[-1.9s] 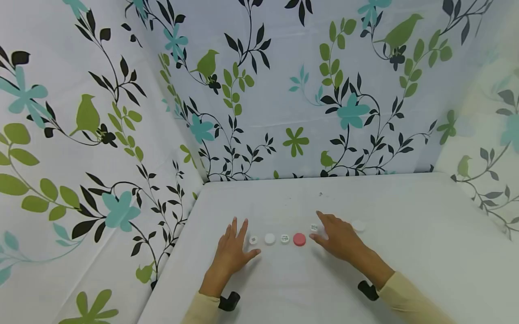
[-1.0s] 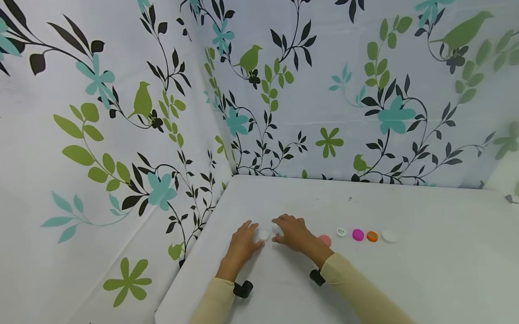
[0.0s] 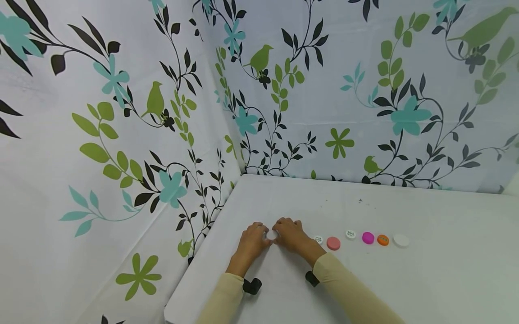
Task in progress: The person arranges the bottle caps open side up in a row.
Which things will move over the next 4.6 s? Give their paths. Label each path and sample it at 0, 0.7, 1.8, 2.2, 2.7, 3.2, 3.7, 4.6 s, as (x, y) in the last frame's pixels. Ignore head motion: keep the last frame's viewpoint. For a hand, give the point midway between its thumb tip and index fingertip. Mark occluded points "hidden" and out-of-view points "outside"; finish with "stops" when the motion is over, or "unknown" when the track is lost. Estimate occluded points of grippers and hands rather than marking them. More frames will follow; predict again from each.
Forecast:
left hand: (266, 237) (266, 228) (266, 232) (266, 234) (268, 233) (281, 236) (281, 237) (278, 231)
right hand: (269, 235) (267, 228) (268, 230) (269, 233) (275, 232) (282, 236) (282, 236) (279, 228)

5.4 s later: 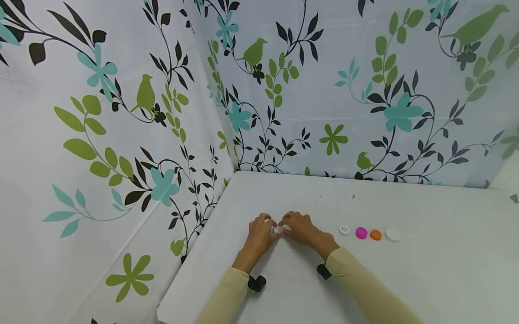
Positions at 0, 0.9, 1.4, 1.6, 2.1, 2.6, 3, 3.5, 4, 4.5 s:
left hand: (275, 231) (287, 232) (291, 234) (291, 233) (290, 226) (288, 229) (288, 228) (289, 231) (289, 230) (304, 233)
right hand: (276, 230) (293, 232) (294, 234) (294, 233) (292, 226) (289, 225) (289, 226) (290, 230) (295, 228) (309, 235)

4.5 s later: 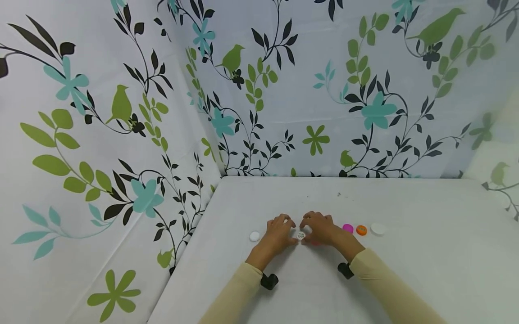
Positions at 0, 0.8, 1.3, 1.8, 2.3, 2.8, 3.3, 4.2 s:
small white printed bottle cap: (301, 235) (301, 235) (294, 227) (291, 226) (293, 232) (295, 233) (295, 235) hidden
left hand: (292, 233) (295, 234) (291, 227) (289, 227) (290, 232) (291, 234) (292, 234) (309, 238)
right hand: (297, 235) (294, 236) (291, 226) (290, 224) (290, 231) (291, 233) (294, 232) (312, 239)

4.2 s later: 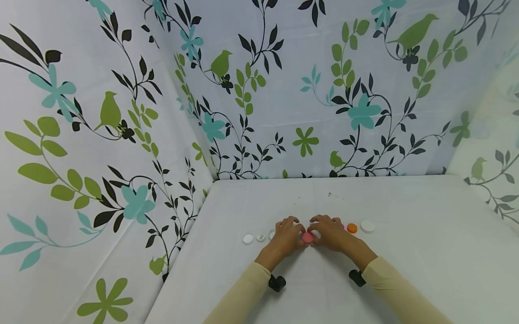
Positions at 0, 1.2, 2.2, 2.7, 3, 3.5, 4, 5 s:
coral red bottle cap: (308, 238) (301, 228) (303, 235) (304, 234) hidden hidden hidden hidden
left hand: (301, 238) (297, 230) (298, 235) (304, 230) (313, 225) (317, 228) stops
right hand: (304, 238) (295, 227) (300, 234) (311, 226) (321, 226) (318, 227) stops

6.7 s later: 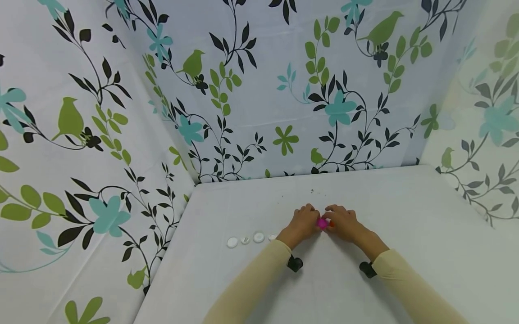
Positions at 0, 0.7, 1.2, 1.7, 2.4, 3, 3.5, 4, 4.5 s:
magenta bottle cap: (323, 224) (316, 216) (312, 219) (316, 223) (316, 230) stops
left hand: (316, 225) (312, 218) (308, 222) (310, 224) (311, 232) (321, 223) (329, 223) (329, 224) (324, 221)
right hand: (317, 225) (313, 218) (309, 220) (312, 223) (313, 230) (327, 223) (332, 224) (330, 224) (327, 220)

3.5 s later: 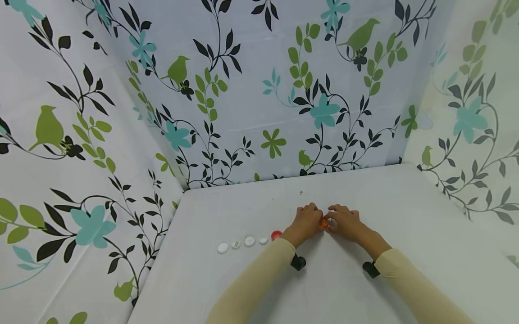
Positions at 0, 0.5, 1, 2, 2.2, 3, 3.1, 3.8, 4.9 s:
left hand: (318, 223) (318, 224) (313, 221) (314, 229) (314, 229) (316, 225) (318, 222) (330, 220) (329, 219)
right hand: (320, 224) (318, 224) (315, 221) (315, 227) (315, 228) (320, 222) (324, 219) (334, 220) (331, 219)

